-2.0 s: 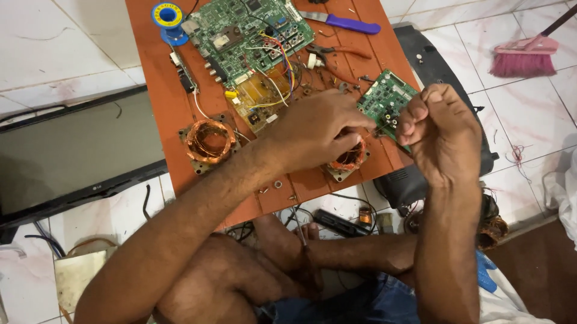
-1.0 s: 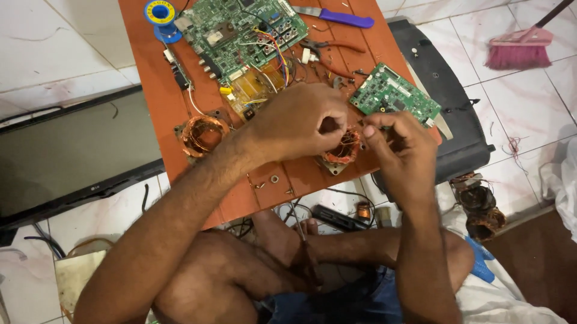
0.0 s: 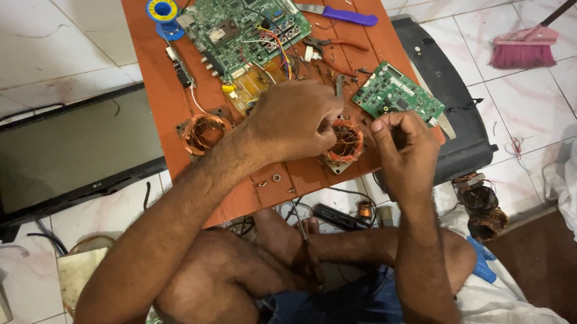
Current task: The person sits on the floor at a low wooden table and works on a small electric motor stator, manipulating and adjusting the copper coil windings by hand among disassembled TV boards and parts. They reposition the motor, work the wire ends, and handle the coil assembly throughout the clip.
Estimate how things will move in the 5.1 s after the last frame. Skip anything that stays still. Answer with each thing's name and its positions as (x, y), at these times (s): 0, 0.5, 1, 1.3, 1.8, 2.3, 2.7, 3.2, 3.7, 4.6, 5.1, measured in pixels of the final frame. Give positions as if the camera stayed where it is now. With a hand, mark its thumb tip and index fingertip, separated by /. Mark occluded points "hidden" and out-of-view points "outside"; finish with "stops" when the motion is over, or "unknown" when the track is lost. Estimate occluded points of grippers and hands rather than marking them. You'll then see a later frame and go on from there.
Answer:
small motor stator with copper windings: (342, 145) (342, 145) (341, 147) (341, 146) (344, 146) (350, 146) (348, 146) (350, 144) (349, 142) (358, 140) (370, 142)
left hand: (322, 127)/(314, 126) (329, 111)/(318, 113) (353, 101)/(347, 108) (349, 102)/(348, 102) (334, 110)/(326, 70) (350, 152)/(345, 131) (351, 150)/(344, 132) (369, 169)/(350, 102) (350, 155)/(347, 115) (368, 170)/(377, 119) (386, 166)/(373, 117)
right hand: (375, 121)/(378, 130) (379, 113)/(381, 111) (353, 113)/(353, 102) (352, 112)/(353, 100) (356, 105)/(361, 95) (369, 103)/(362, 94) (382, 113)/(376, 105) (395, 115)/(389, 112) (410, 127)/(408, 127) (408, 171)/(410, 174) (397, 179)/(396, 180)

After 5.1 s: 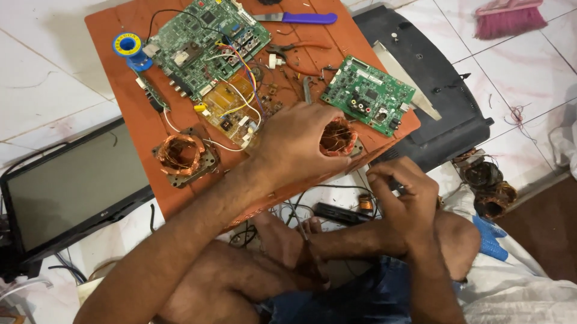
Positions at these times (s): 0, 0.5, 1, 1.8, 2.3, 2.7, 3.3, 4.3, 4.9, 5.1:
small motor stator with copper windings: (338, 140) (342, 143) (345, 146) (346, 147) (347, 148) (353, 145) (353, 138) (342, 141) stops
left hand: (354, 162)/(338, 116) (363, 161)/(352, 111) (357, 157)/(376, 122) (361, 155)/(363, 135) (361, 155)/(367, 133) (365, 151)/(360, 135) (365, 138)/(360, 133) (353, 110)/(349, 109) (372, 114)/(361, 111) (360, 117)/(363, 104)
right hand: (369, 173)/(368, 174) (364, 176)/(362, 180) (362, 179)/(361, 182) (364, 179)/(364, 181) (366, 183)/(366, 185) (411, 135)/(413, 134) (407, 121)/(409, 123) (388, 146)/(389, 148) (368, 182)/(368, 187) (366, 186)/(364, 189)

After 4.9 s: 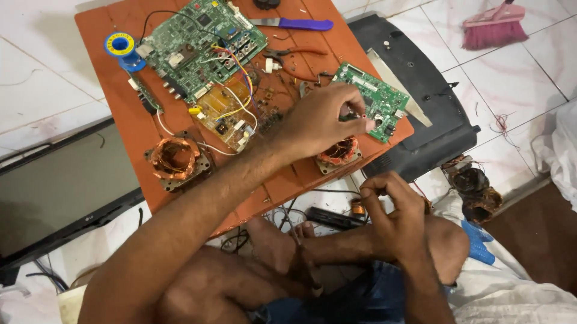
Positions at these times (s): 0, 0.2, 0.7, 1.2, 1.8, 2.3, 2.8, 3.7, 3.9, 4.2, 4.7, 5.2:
small motor stator with copper windings: (338, 151) (338, 151) (338, 151) (338, 151) (338, 151) (331, 148) (331, 148) (322, 150) stops
left hand: (368, 120)/(357, 117) (357, 123)/(360, 110) (358, 190)/(355, 187) (351, 183)/(349, 180) (339, 163)/(345, 167) (319, 130)/(322, 137) (310, 123)/(311, 133) (305, 109)/(311, 117) (304, 107)/(308, 115) (300, 104)/(303, 115) (301, 108)/(303, 113) (309, 126)/(313, 125)
right hand: (363, 187)/(362, 192) (360, 191)/(359, 193) (357, 204)/(355, 202) (383, 189)/(379, 187) (358, 140)/(354, 136) (359, 140)/(357, 143) (360, 142)/(359, 142) (324, 124)/(322, 118) (317, 124)/(319, 116) (323, 121)/(325, 114) (329, 121)/(329, 114) (364, 136)/(362, 130)

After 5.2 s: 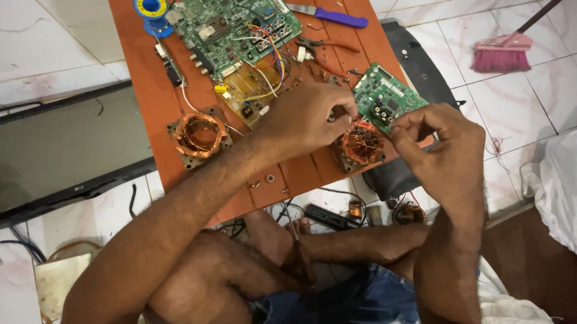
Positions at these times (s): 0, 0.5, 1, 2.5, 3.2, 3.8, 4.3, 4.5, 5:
small motor stator with copper windings: (361, 145) (360, 147) (374, 149) (365, 145) (369, 149) stops
left hand: (346, 120)/(350, 119) (350, 124)/(349, 127) (379, 127)/(365, 129) (359, 122)/(358, 124) (373, 122)/(361, 126) (371, 126)/(367, 126) (369, 122)/(365, 125) (373, 122)/(366, 124) (365, 107)/(355, 111)
right hand: (399, 136)/(399, 130) (400, 146)/(397, 142) (408, 141)/(409, 135) (399, 139)/(399, 138) (395, 137)/(391, 133) stops

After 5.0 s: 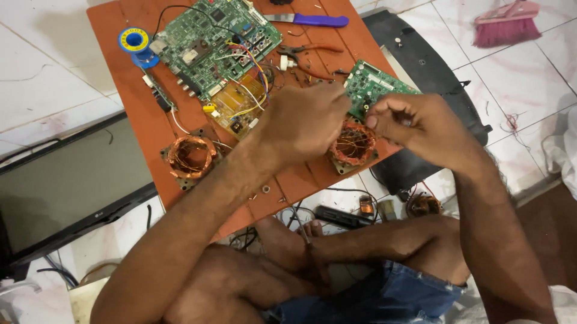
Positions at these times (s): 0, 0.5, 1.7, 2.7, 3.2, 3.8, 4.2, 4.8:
left hand: (340, 106)/(331, 111) (296, 111)/(291, 106) (298, 108)/(295, 103) (319, 123)/(306, 127) (320, 116)/(311, 119) (324, 120)/(319, 124) (328, 118)/(325, 125) (343, 116)/(336, 123)
right hand: (374, 128)/(371, 129) (351, 123)/(346, 113) (314, 122)/(320, 126) (322, 103)/(319, 103) (368, 124)/(362, 122) (370, 131)/(369, 127) (370, 128)/(368, 131) (364, 128)/(364, 130)

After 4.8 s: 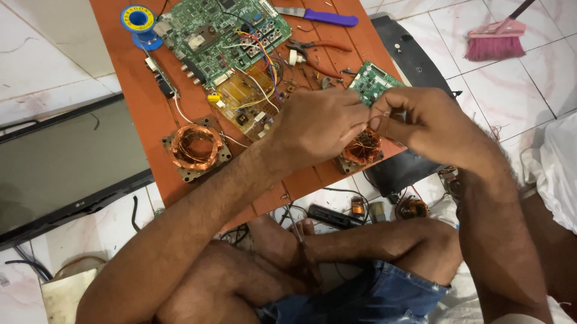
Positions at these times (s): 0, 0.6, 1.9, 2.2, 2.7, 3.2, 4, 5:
left hand: (359, 116)/(351, 123) (342, 115)/(339, 119) (344, 113)/(336, 126) (343, 114)/(334, 129) (358, 126)/(346, 127) (361, 118)/(342, 129) (335, 91)/(332, 94) (312, 109)/(312, 97)
right hand: (379, 130)/(379, 131) (382, 136)/(382, 132) (376, 136)/(375, 134) (376, 135)/(373, 135) (378, 133)/(374, 136) (376, 129)/(375, 133) (366, 164)/(369, 118) (342, 180)/(360, 110)

